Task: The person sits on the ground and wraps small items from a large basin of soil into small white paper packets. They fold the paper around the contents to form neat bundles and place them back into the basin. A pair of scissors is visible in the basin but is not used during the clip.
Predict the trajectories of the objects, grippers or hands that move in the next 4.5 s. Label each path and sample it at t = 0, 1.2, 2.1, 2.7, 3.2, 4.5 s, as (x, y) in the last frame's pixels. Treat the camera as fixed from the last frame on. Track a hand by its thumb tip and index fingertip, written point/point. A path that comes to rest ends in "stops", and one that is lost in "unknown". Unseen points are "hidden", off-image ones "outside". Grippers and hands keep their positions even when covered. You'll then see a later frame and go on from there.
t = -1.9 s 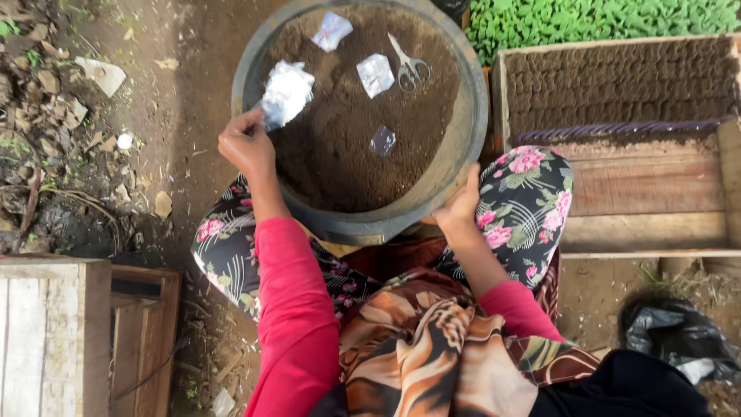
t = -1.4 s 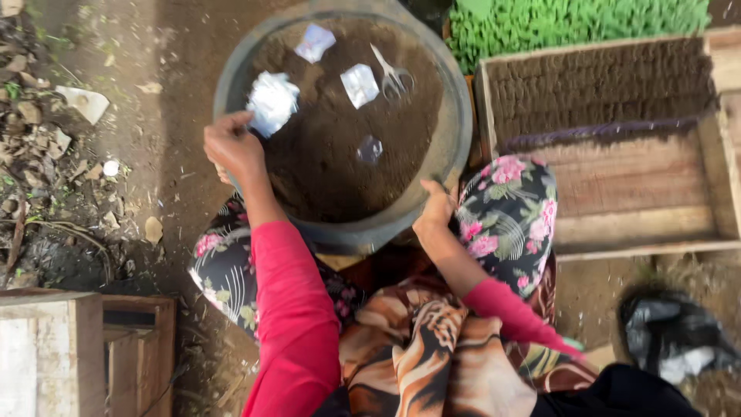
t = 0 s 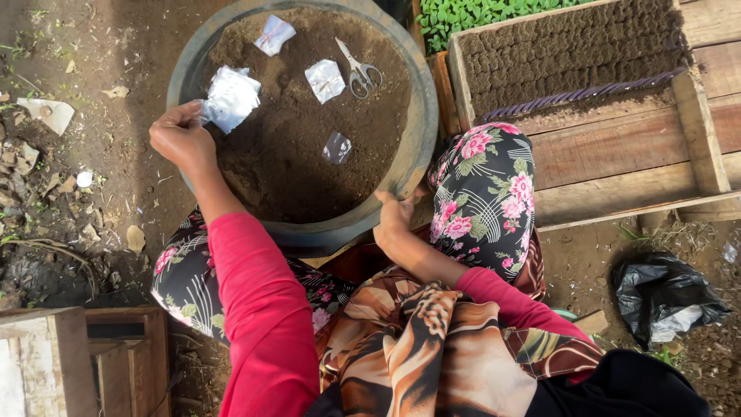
small clear plastic bag: (210, 111) (216, 104) (306, 124) (284, 136) (282, 147) (308, 158)
left hand: (197, 113)/(202, 106) (216, 108)/(215, 97) (308, 132)/(305, 116) (280, 138)/(275, 122) (282, 156)/(279, 149) (302, 167)/(295, 150)
right hand: (371, 184)/(403, 177) (403, 166)/(434, 159) (386, 169)/(411, 126) (371, 149)/(370, 149) (305, 120)/(318, 120) (317, 160)/(307, 157)

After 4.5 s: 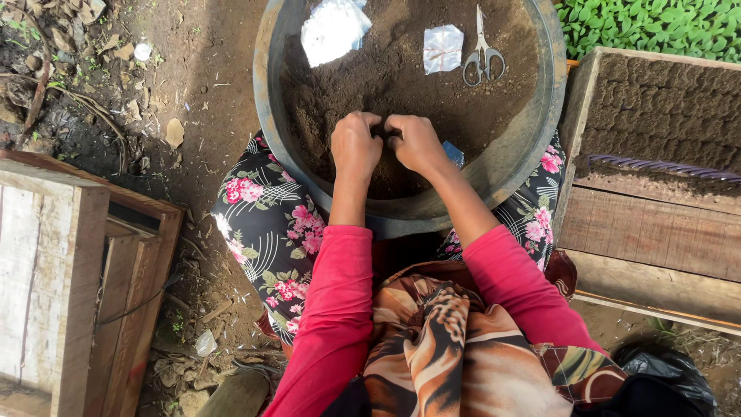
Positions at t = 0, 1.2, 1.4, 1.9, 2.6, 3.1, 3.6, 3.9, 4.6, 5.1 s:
small clear plastic bag: (383, 131) (593, 164) (582, 170) stops
small clear plastic bag: (453, 155) (453, 155) (489, 154) (516, 127) (401, 117) (363, 127) (378, 128) (378, 128) (423, 133) (558, 150)
left hand: (375, 140)/(375, 119) (440, 145)/(441, 130) (444, 162)/(433, 145) (451, 130)/(451, 130) (388, 126)/(381, 119) (371, 131)/(365, 118) (386, 141)/(379, 141) (381, 140)/(376, 125) (419, 154)/(417, 133) (466, 171)/(469, 134)
right hand: (392, 136)/(383, 129) (595, 175)/(600, 166) (586, 180)/(590, 167) (498, 136)/(497, 122) (421, 132)/(450, 124) (416, 79)/(402, 90) (418, 63)/(405, 64) (394, 97)/(382, 103) (434, 133)/(425, 133) (527, 159)/(533, 137)

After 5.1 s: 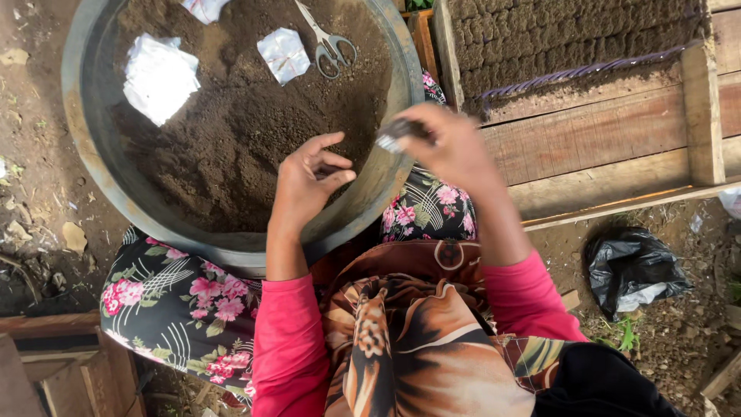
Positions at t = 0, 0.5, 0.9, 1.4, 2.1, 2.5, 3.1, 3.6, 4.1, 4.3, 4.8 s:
scissors: (325, 41) (325, 41) (325, 41) (315, 30) (223, 103) (197, 95) (138, 91) (150, 95) (135, 100) (112, 99) (93, 98)
tied bundle of small plastic bags: (282, 56) (282, 56) (282, 56) (282, 56) (282, 54) (263, 94) (212, 99) (223, 104) (212, 107) (195, 103) (181, 100)
tied bundle of small plastic bags: (205, 8) (205, 8) (205, 8) (205, 8) (205, 8) (205, 8) (205, 8) (205, 8) (205, 8) (191, 7) (273, 103)
small clear plastic bag: (399, 133) (504, 109) (480, 105) (469, 113) (469, 113) (469, 113) hidden hidden hidden hidden hidden
left hand: (351, 171)/(339, 134) (313, 161)/(305, 139) (311, 166)/(298, 141) (186, 155)/(169, 121) (236, 117)/(241, 112) (225, 110)/(211, 92) (199, 96)/(170, 98) (205, 102)/(184, 97) (196, 102)/(172, 98) (182, 101)/(152, 102) (163, 96)/(137, 97)
right hand: (396, 141)/(391, 118) (503, 114)/(512, 106) (482, 111)/(487, 94) (314, 48)/(326, 29) (291, 56)/(289, 24) (271, 92)/(274, 69) (258, 13)/(281, 13) (306, 42)/(322, 34) (236, 21)/outside (224, 30)/outside (289, 117)/(256, 97)

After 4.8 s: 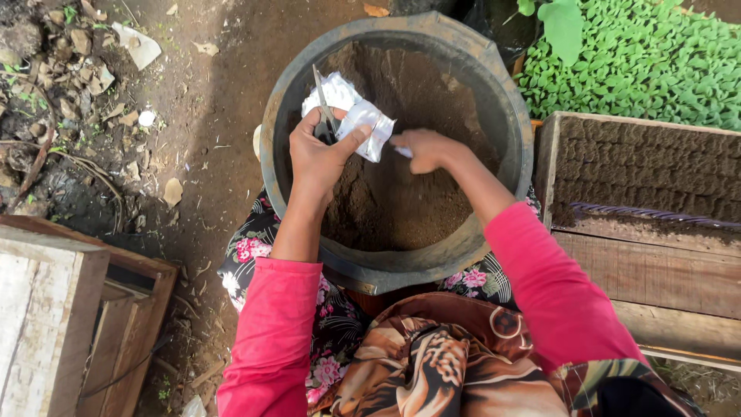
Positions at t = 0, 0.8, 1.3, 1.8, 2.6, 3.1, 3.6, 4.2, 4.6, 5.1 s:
scissors: (325, 110) (364, 131) (393, 131) (444, 117) stops
tied bundle of small plastic bags: (366, 129) (422, 139) (467, 127) stops
tied bundle of small plastic bags: (403, 151) (425, 106) (425, 106) (410, 105) (418, 112) stops
loose pile of small plastic bags: (331, 96) (331, 96) (331, 96) (331, 96) (328, 104) (328, 105) (327, 107) stops
stack of small plastic bags: hidden hidden hidden hidden hidden hidden hidden hidden (363, 115) (341, 158)
left hand: (366, 124)/(344, 117) (381, 132)/(379, 138) (391, 129)/(407, 132) (370, 133)/(335, 115) (349, 139)/(311, 119) (348, 145)/(315, 118) (348, 148)/(316, 119) (350, 146)/(318, 119) (342, 142)/(304, 134) (338, 149)/(340, 145)
right hand: (414, 165)/(391, 141) (419, 139)/(423, 123) (386, 155)/(394, 124) (395, 94)/(388, 82) (330, 102)/(348, 71) (337, 108)/(344, 80) (333, 107)/(332, 87) (332, 112)/(337, 105) (373, 114)/(378, 113) (347, 162)/(355, 130)

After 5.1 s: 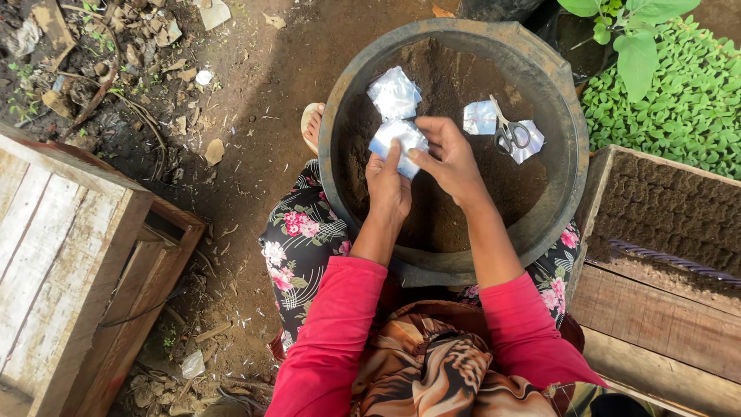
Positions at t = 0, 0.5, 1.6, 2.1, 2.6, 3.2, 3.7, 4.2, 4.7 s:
stack of small plastic bags: (398, 146) (418, 168) (410, 151) (409, 151) (404, 150) (404, 150) (401, 150) (385, 144) (400, 143)
left hand: (395, 137)/(397, 133) (425, 161)/(423, 155) (404, 148)/(405, 142) (404, 148)/(404, 143) (401, 148)/(399, 143) (401, 149)/(399, 144) (400, 149)/(397, 144) (378, 139)/(381, 141) (395, 141)/(390, 137)
right hand: (408, 150)/(420, 121) (422, 196)/(412, 144) (403, 99)/(404, 79) (396, 105)/(402, 87) (397, 113)/(407, 95) (395, 96)/(409, 63) (399, 96)/(406, 94) (437, 117)/(437, 121) (441, 142)/(430, 142)

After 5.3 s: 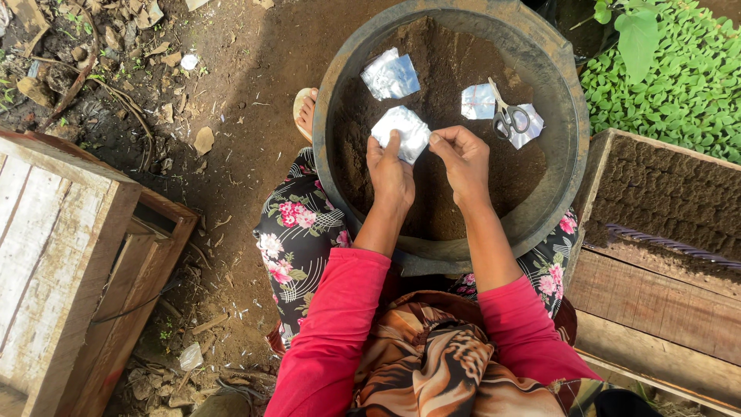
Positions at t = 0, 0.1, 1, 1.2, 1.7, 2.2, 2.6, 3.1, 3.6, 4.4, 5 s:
stack of small plastic bags: (401, 133) (402, 134) (409, 137) (406, 134) (415, 137) (420, 141) (427, 150) (425, 143) (433, 153) (367, 136) (403, 155)
left hand: (394, 131)/(389, 126) (396, 131)/(392, 126) (408, 129)/(403, 127) (401, 127)/(397, 124) (422, 132)/(385, 130) (423, 137)/(391, 131) (430, 143)/(402, 136) (425, 139)/(399, 133) (429, 153)/(429, 147) (361, 139)/(355, 130) (385, 159)/(390, 162)
right hand: (431, 136)/(431, 135) (434, 136)/(433, 135) (458, 110)/(454, 110) (470, 128)/(467, 125) (435, 147)/(436, 145) (442, 146)/(441, 144) (442, 150)/(444, 146) (453, 148)/(463, 131) (473, 151)/(474, 128) (385, 139)/(388, 133) (425, 122)/(417, 116)

